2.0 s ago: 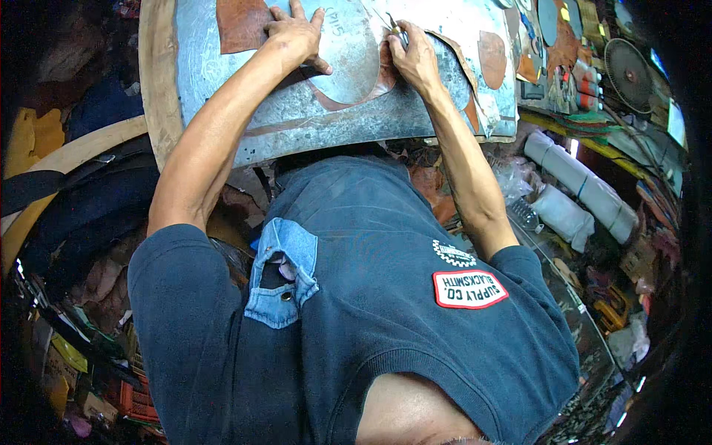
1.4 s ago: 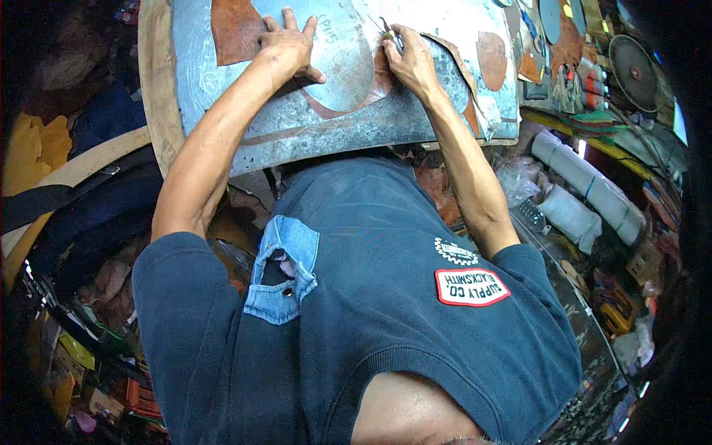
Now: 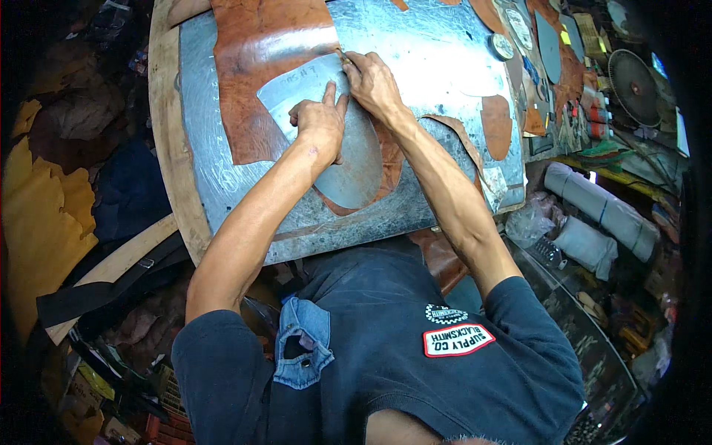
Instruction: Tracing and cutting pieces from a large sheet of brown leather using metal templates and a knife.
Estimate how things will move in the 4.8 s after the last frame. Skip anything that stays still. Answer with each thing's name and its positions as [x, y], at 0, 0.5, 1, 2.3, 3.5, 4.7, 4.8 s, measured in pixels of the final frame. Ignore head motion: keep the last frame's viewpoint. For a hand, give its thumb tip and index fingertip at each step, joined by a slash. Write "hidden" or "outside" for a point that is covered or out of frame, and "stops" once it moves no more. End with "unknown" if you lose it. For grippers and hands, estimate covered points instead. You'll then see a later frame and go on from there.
cutting knife: [345, 60] [348, 66] [369, 112] [366, 239] [466, 282] [315, 62] [302, 67]
wide brown leather offcut: hidden hidden hidden [395, 153] [413, 227] hidden hidden
left hand: [333, 166]/[339, 94] [334, 165]/[340, 93] [336, 162]/[341, 93] [337, 151]/[345, 85] [340, 150]/[344, 88] [321, 125]/[336, 85] [328, 125]/[333, 89]
right hand: [348, 66]/[349, 56] [351, 71]/[351, 59] [371, 119]/[372, 108] [368, 218]/[372, 218] [466, 260]/[463, 258] [320, 62]/[311, 58] [310, 67]/[300, 63]

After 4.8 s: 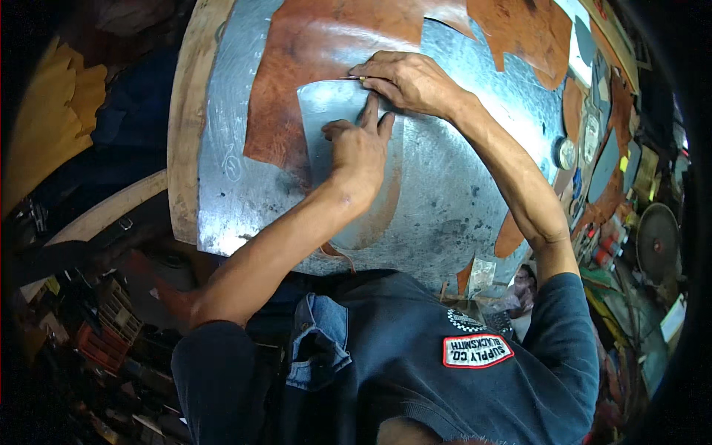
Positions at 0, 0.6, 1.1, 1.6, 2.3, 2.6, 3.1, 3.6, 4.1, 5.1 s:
rounded metal template: [352, 159] [358, 160] [359, 160] [362, 161] [359, 156] [355, 156] [362, 155] [422, 161] [436, 171] [436, 171]
cutting knife: [362, 79] [355, 79] [350, 79] [384, 80] [424, 91] [424, 91] [401, 232] [468, 226] [328, 175] [316, 172]
left hand: [359, 151]/[383, 113] [347, 151]/[357, 107] [351, 168]/[357, 106] [343, 147]/[359, 107] [343, 166]/[356, 105] [351, 176]/[357, 104] [346, 239]/[345, 190] [351, 237]/[342, 184] [325, 179]/[298, 135] [324, 184]/[295, 135]

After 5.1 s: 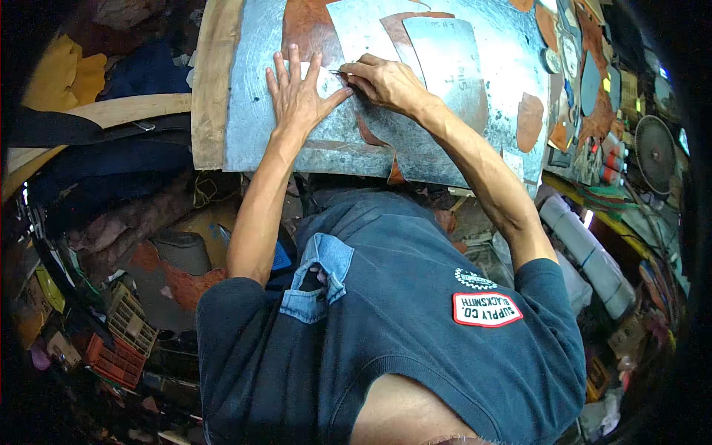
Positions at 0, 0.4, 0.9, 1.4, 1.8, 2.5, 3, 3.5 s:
rounded metal template: [448, 72] [448, 72] [448, 72] [456, 65] [453, 113] [455, 54] [431, 44] [431, 44]
cutting knife: [347, 76] [391, 101] [445, 229] [488, 120] [519, 68] [508, 119] [488, 137] [505, 136]
rounded brown leather piece: [398, 36] [398, 36] [398, 36] [453, 32] [553, 24] [504, 107] [477, 120] [477, 117]
curved brown leather scrap strip: [376, 141] [376, 141] [426, 200] hidden hidden hidden hidden hidden
left hand: [351, 96]/[320, 55] [349, 96]/[315, 53] [400, 48]/[397, 12] outside outside [475, 15]/[460, 32] [321, 61]/[298, 80] [278, 146]/[240, 145]
right hand: [355, 80]/[344, 69] [390, 111]/[389, 94] [436, 227]/[446, 223] [476, 115]/[484, 109] [507, 57]/[515, 34] [503, 124]/[498, 125] [486, 138]/[486, 131] [496, 137]/[493, 137]

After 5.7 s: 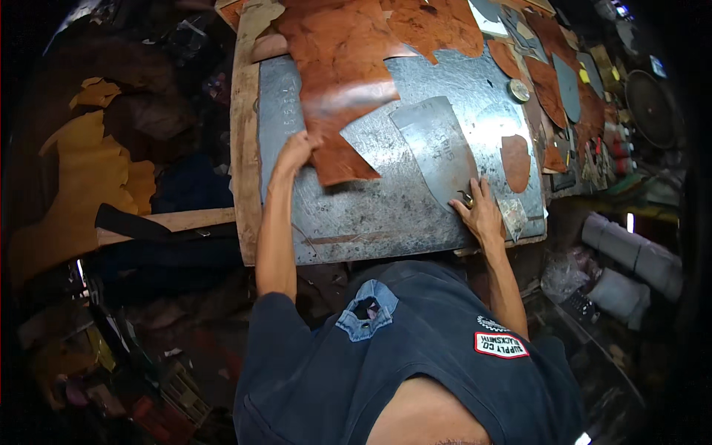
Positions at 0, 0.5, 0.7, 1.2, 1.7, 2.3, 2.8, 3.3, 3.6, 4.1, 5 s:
rounded metal template: [438, 148] [441, 174] [437, 177] [456, 205] [359, 145] [357, 168] stops
cutting knife: [466, 200] [479, 204] [477, 205] [516, 227] [449, 188] [439, 141] [444, 138] [458, 165] [458, 166] [471, 152] [434, 218]
large brown leather sheet: [345, 56] [342, 122] [349, 134] [349, 134] [349, 134] [343, 79] [350, 60] [356, 62] [368, 51] [386, 92] [389, 106]
left hand: [320, 142]/[318, 144] [332, 249]/[324, 252] [325, 218]/[308, 206] [416, 225]/[407, 186] [347, 163]/[350, 160] [279, 189]/[271, 184] [270, 66]/[268, 74] [279, 18]/[286, 22] [295, 26]/[293, 22] [285, 32]/[273, 40] [376, 236]/[357, 215]
right hand: [453, 202]/[475, 179] [467, 205]/[490, 190] [465, 206]/[488, 188] [505, 221]/[502, 220] [432, 195]/[431, 174] [432, 145]/[437, 130] [436, 143]/[440, 144] [451, 164]/[458, 171] [453, 164]/[458, 169] [450, 148]/[454, 151] [421, 221]/[424, 196]

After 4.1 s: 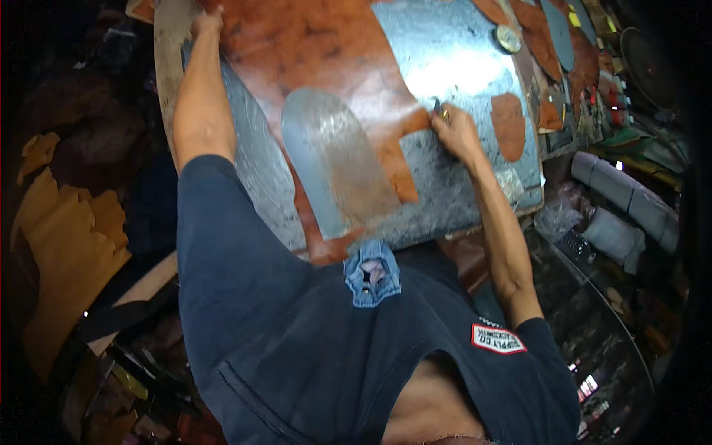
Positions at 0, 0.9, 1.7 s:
rounded metal template: [336, 162] [324, 159] [426, 66]
cutting knife: [442, 111] [411, 205] [498, 148]
large brown leather sheet: [317, 56] [325, 81] [325, 81]
left hand: [176, 20]/[166, 34] [348, 237]/[321, 221] [402, 186]/[370, 158]
right hand: [414, 111]/[419, 112] [396, 212]/[393, 180] [486, 120]/[484, 92]

